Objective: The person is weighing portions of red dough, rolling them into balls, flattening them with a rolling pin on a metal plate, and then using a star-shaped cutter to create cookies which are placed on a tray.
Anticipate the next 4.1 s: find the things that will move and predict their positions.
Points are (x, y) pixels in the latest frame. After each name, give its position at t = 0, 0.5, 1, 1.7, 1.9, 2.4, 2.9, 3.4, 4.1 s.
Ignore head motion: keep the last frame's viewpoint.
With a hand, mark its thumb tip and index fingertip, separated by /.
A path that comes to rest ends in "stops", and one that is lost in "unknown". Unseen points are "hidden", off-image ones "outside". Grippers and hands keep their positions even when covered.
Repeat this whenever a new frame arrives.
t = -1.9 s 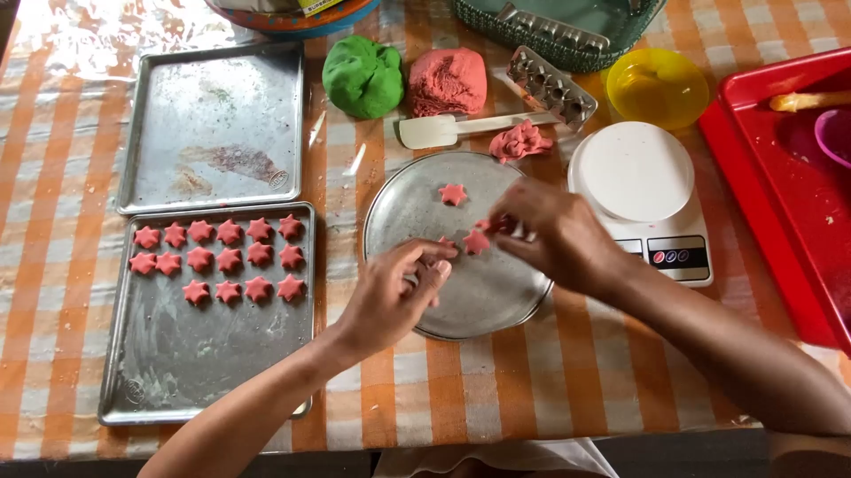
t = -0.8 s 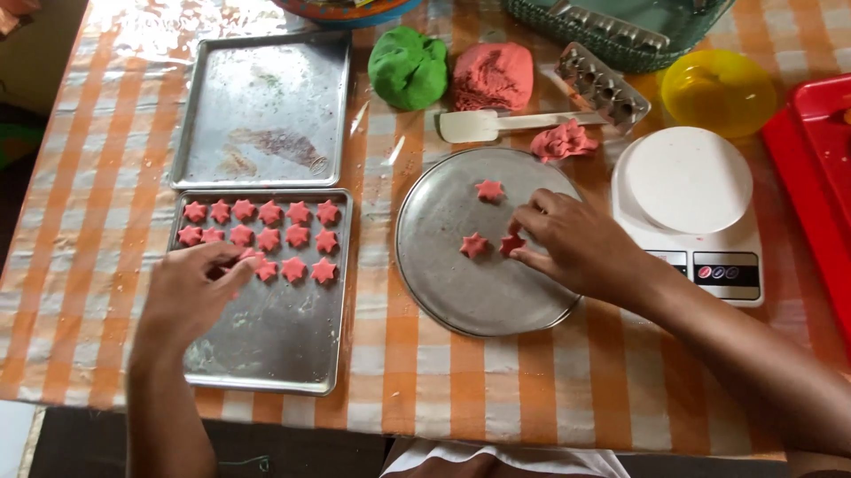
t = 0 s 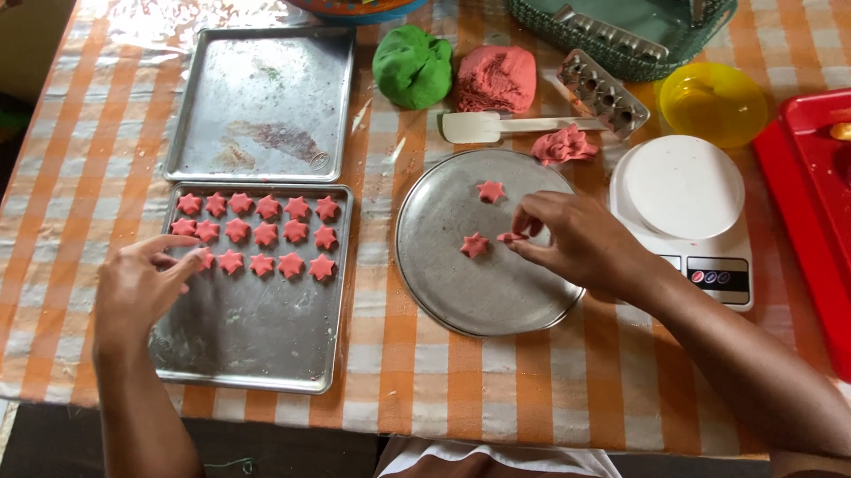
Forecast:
red star-shaped cookie: (511, 238) (479, 239) (409, 237) (173, 262) stops
red star-shaped cookie: (491, 191) (491, 191) (491, 191) (491, 191) (491, 191) (491, 191) (487, 190) (482, 192) (352, 248)
left hand: (207, 256)/(195, 246) (445, 276)/(454, 267) (408, 239)/(414, 237) (179, 260)/(171, 264) (184, 261)/(170, 256) (219, 224)/(203, 206) (392, 249)/(398, 224) (407, 253)/(410, 230) (354, 260)/(355, 249)
right hand: (504, 248)/(524, 240) (489, 249)/(486, 251) (494, 246)/(481, 241) (493, 247)/(494, 239) (495, 245)/(495, 239) (511, 197)/(506, 174) (490, 207)/(491, 189) (485, 204)/(485, 193) (437, 244)/(432, 223)

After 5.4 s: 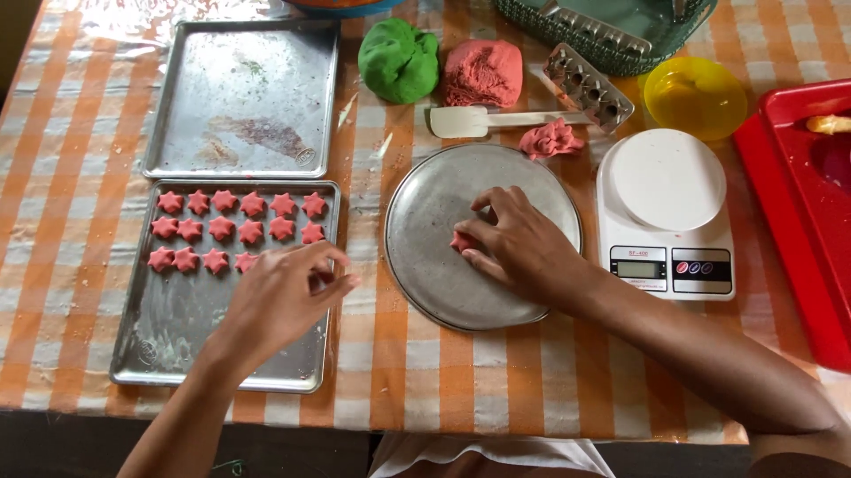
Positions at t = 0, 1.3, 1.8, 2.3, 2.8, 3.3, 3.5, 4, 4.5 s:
red star-shaped cookie: (463, 240) (275, 295) (269, 292) (274, 291) stops
small red dough lump: (551, 139) (551, 139) (551, 139) (551, 139) (568, 142) (590, 145) (579, 165) (569, 196) (573, 204)
left hand: (345, 286)/(345, 272) (273, 302)/(274, 291) (268, 290)/(262, 288) (330, 257)/(329, 242) (449, 246)/(448, 232) (482, 260)/(485, 255) (489, 261)/(493, 259) (535, 261)/(540, 219) (601, 185)/(562, 193)
right hand: (467, 252)/(460, 231) (446, 260)/(443, 249) (494, 236)/(492, 225) (578, 166)/(576, 140) (550, 148)/(536, 135) (630, 88)/(577, 117) (576, 129)/(569, 134) (618, 116)/(544, 162) (626, 138)/(497, 143)

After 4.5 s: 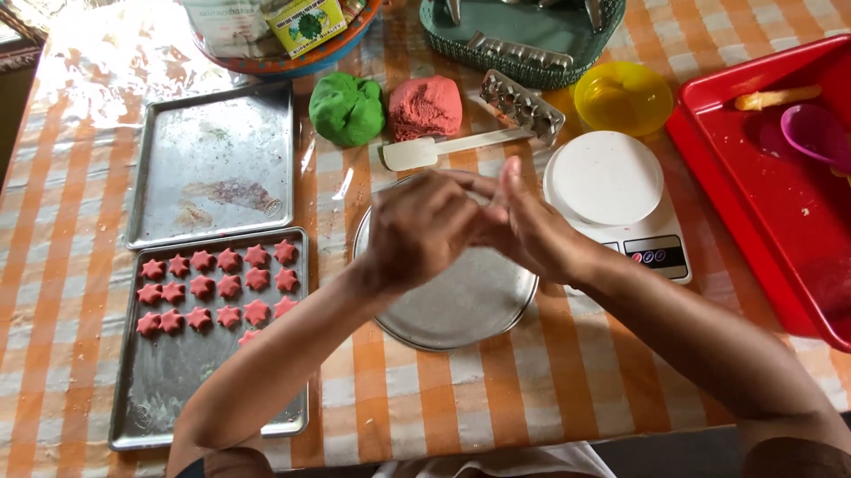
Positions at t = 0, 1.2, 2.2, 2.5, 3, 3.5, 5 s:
small red dough lump: (489, 219) (535, 135) (479, 196) (487, 198) (499, 202) (619, 146) (586, 151)
left hand: (502, 200)/(474, 212) (484, 232)/(482, 216) (523, 233)/(511, 163) (497, 210)/(466, 214) (460, 163)/(518, 175) (453, 201)/(454, 188) (484, 202)/(474, 218)
right hand: (512, 157)/(419, 174) (521, 149)/(538, 105) (550, 125)/(448, 142) (501, 157)/(442, 169) (459, 219)/(457, 171) (681, 80)/(604, 151) (578, 81)/(580, 132)

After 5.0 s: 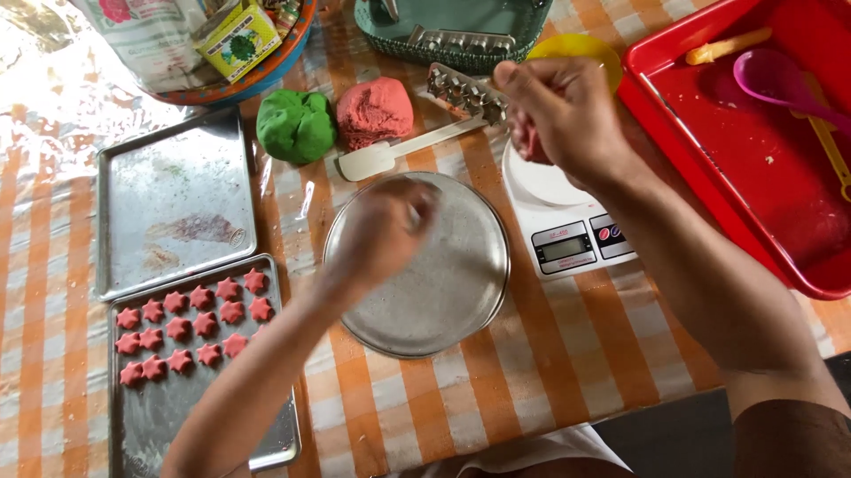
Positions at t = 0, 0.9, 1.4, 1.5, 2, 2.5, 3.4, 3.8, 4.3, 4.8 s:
small red dough lump: (529, 137) (600, 70) (563, 129) (564, 132) (559, 144) stops
white spatula: (407, 146) (407, 146) (407, 146) (407, 146) (407, 146) (407, 146) (407, 146) (398, 150) (454, 96) (437, 50)
left hand: (436, 204)/(429, 221) (596, 289)/(606, 215) (508, 251)/(467, 197) (512, 259)/(482, 203) (494, 246)/(475, 211) (452, 203)/(416, 195) (383, 101)/(379, 112) (389, 116)/(377, 100) (398, 153)/(386, 53) (368, 116)/(373, 100)
right hand: (501, 69)/(512, 121) (541, 50)/(563, 69) (554, 150)/(569, 113) (558, 148)/(569, 116) (552, 166)/(562, 134) (547, 153)/(555, 123) (458, 144)/(445, 113) (447, 150)/(428, 114) (508, 76)/(515, 73) (492, 47)/(502, 22)

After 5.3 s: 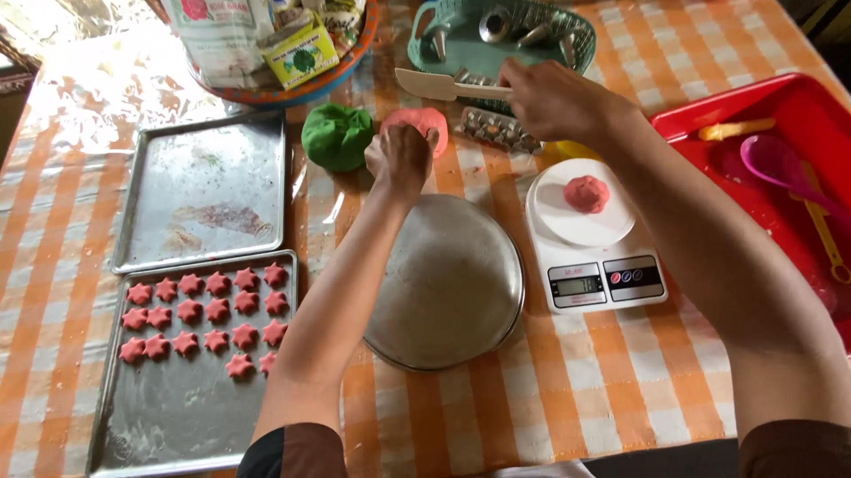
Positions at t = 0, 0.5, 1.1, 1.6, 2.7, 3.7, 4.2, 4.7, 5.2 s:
white spatula: (472, 90) (451, 133) (456, 162) (442, 141) (448, 158) (445, 163) (454, 161) (467, 157) (467, 157)
large red dough lump: (416, 133) (418, 141) (416, 143) (412, 144) (414, 143) (438, 132) stops
irregular red dough piece: hidden hidden hidden hidden hidden hidden (429, 148) (446, 147) (571, 162)
left hand: (435, 128)/(415, 157) (418, 168)/(408, 181) (422, 165)/(422, 185) (415, 169)/(414, 183) (407, 181)/(408, 196) (374, 178)/(376, 189) (409, 162)/(402, 171) (436, 152)/(426, 163) (411, 111)/(403, 88)
right hand: (513, 98)/(510, 93) (476, 137)/(478, 143) (467, 158)/(469, 167) (444, 142)/(458, 142) (446, 165)/(450, 162) (444, 172)/(459, 172) (417, 180)/(412, 144) (458, 154)/(461, 156) (563, 175)/(553, 163)

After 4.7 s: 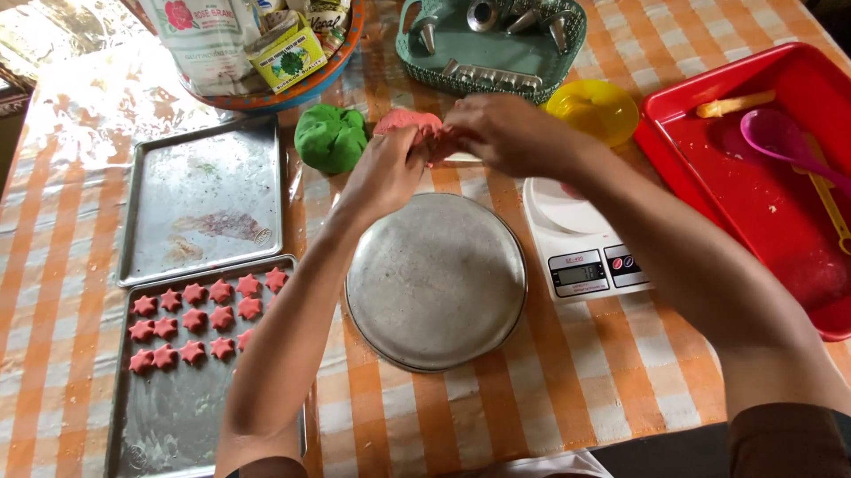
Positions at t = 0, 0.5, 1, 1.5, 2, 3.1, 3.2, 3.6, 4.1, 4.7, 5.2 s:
irregular red dough piece: (437, 141) (564, 149) (620, 159) (617, 186) (617, 186) (624, 177) (611, 171) (561, 169) (630, 148) (619, 186) (618, 189)
left hand: (427, 146)/(418, 159) (401, 106)/(391, 83) (406, 104)/(387, 91) (428, 99)/(426, 91) (416, 104)/(425, 103) (476, 141)/(480, 140) (522, 172)/(522, 156) (562, 200)/(546, 201) (468, 175)/(490, 176) (409, 108)/(401, 101) (411, 98)/(403, 96)
right hand: (450, 148)/(453, 149) (557, 163)/(546, 151) (616, 152)/(635, 170) (627, 117)/(655, 113) (618, 124)/(650, 129) (625, 186)/(613, 169) (619, 177)/(611, 156) (566, 189)/(555, 150) (611, 174)/(605, 168) (622, 195)/(608, 161) (633, 150)/(634, 128)

